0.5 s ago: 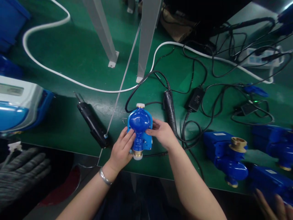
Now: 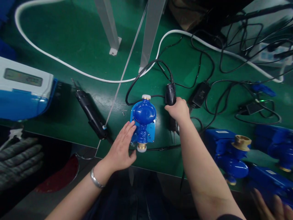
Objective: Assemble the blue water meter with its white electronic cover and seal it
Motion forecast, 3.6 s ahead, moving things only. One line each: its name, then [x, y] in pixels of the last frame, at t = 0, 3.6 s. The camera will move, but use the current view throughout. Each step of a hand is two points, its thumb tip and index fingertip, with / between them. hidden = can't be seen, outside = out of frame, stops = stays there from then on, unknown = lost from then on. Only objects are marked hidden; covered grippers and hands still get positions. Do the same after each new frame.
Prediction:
blue water meter with white cover: [144, 122] [148, 116]
black electric screwdriver with ribbed grip: [171, 105] [280, 159]
left hand: [135, 147]/[137, 126] [161, 123]/[162, 127]
right hand: [168, 107]/[172, 102] outside

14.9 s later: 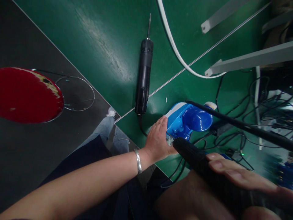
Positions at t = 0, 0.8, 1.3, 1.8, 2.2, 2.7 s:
blue water meter with white cover: [189, 123] [183, 124] [183, 124] [186, 121] [187, 116] [186, 116]
left hand: [180, 144]/[167, 118] [220, 149]/[212, 147] [210, 141]/[206, 140] [215, 140]/[205, 139] [213, 141]/[202, 137] [211, 141]/[207, 137]

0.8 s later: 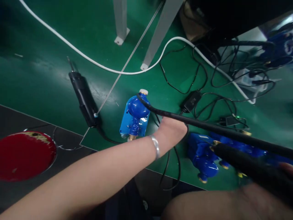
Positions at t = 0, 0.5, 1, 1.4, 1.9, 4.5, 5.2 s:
blue water meter with white cover: [136, 116] [136, 116] [137, 113] [136, 108] [135, 109] [144, 111] [145, 112]
left hand: [176, 123]/[175, 124] [175, 119]/[175, 120] [152, 117]/[150, 120] [154, 118]/[153, 119] [154, 119]/[155, 117] [142, 130]/[123, 108] [142, 129]/[124, 108]

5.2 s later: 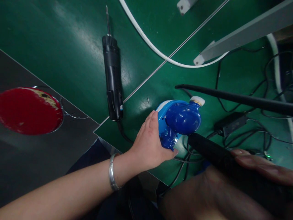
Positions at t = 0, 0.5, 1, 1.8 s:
blue water meter with white cover: [179, 123] [179, 123] [172, 124] hidden
black electric screwdriver with ribbed grip: hidden [287, 185] [247, 137] hidden
left hand: [176, 149]/[156, 110] [174, 146]/[159, 111] [172, 142]/[167, 105] unknown

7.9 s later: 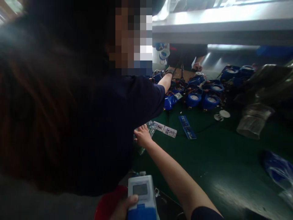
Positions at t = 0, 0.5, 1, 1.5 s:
blue water meter with white cover: [141, 199] [163, 162] stops
clear plastic bag of small seals: [146, 137] [156, 129] stops
left hand: [137, 190]/[138, 188] [161, 156]/[160, 153] [159, 152]/[154, 149] [149, 141]/[142, 137]
right hand: [135, 138]/[134, 131] [159, 128]/[159, 129] [159, 131]/[159, 132] [163, 125]/[165, 127]

